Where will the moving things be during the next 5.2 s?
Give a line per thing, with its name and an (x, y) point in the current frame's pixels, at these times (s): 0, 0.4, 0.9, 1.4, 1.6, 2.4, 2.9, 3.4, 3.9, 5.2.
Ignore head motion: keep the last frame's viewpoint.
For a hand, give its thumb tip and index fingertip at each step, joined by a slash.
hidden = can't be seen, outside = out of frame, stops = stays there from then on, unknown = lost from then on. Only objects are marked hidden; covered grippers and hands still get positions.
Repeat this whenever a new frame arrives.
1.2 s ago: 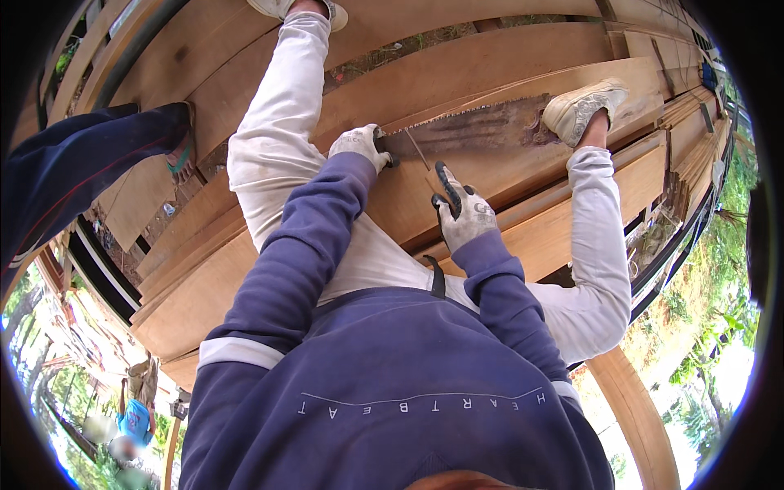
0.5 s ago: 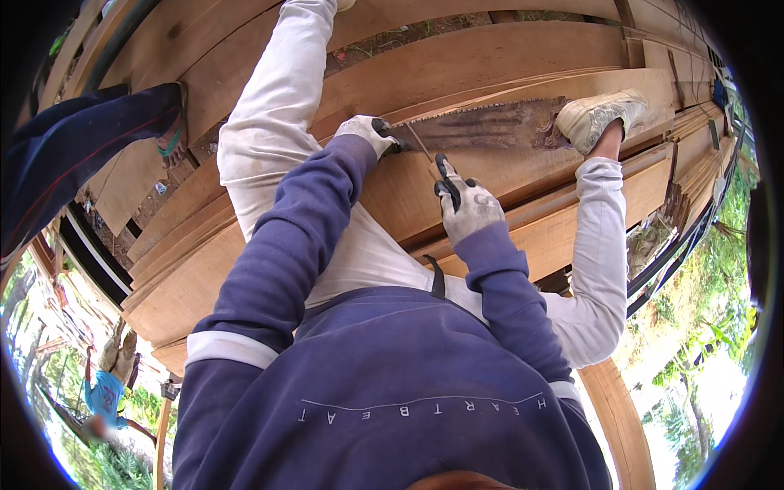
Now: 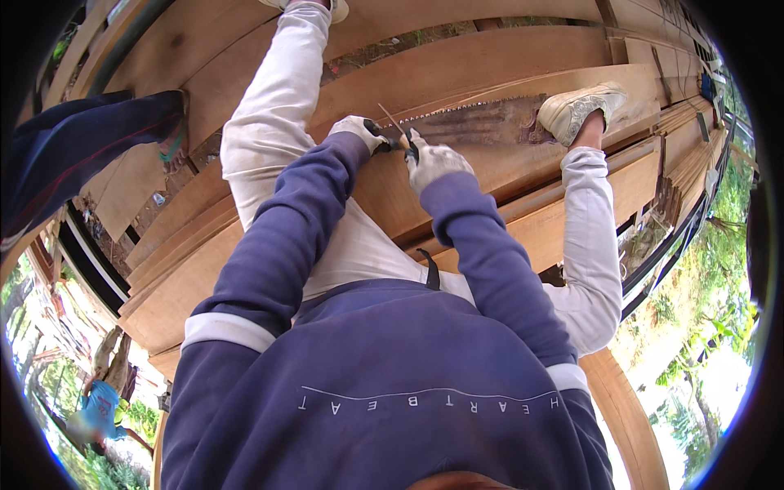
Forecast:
metal file with wooden handle: (403, 136) (432, 153) (418, 163) (415, 163) (408, 154) (412, 160) (439, 132) (397, 146) (404, 213) (231, 108)
left hand: (388, 145)/(377, 136) (384, 139)/(376, 125) (381, 142)/(373, 136) (377, 143)/(375, 136) (377, 143)/(375, 137) (379, 138)/(373, 132) (381, 138)/(377, 132) (362, 114)/(356, 111) (392, 130)/(383, 119) (342, 216)/(337, 185)
right hand: (415, 157)/(419, 139) (443, 177)/(449, 149) (432, 188)/(435, 163) (428, 189)/(433, 173) (419, 180)/(425, 160) (425, 184)/(431, 164) (433, 152)/(448, 134) (400, 171)/(417, 154) (414, 248)/(432, 208) (250, 129)/(228, 84)

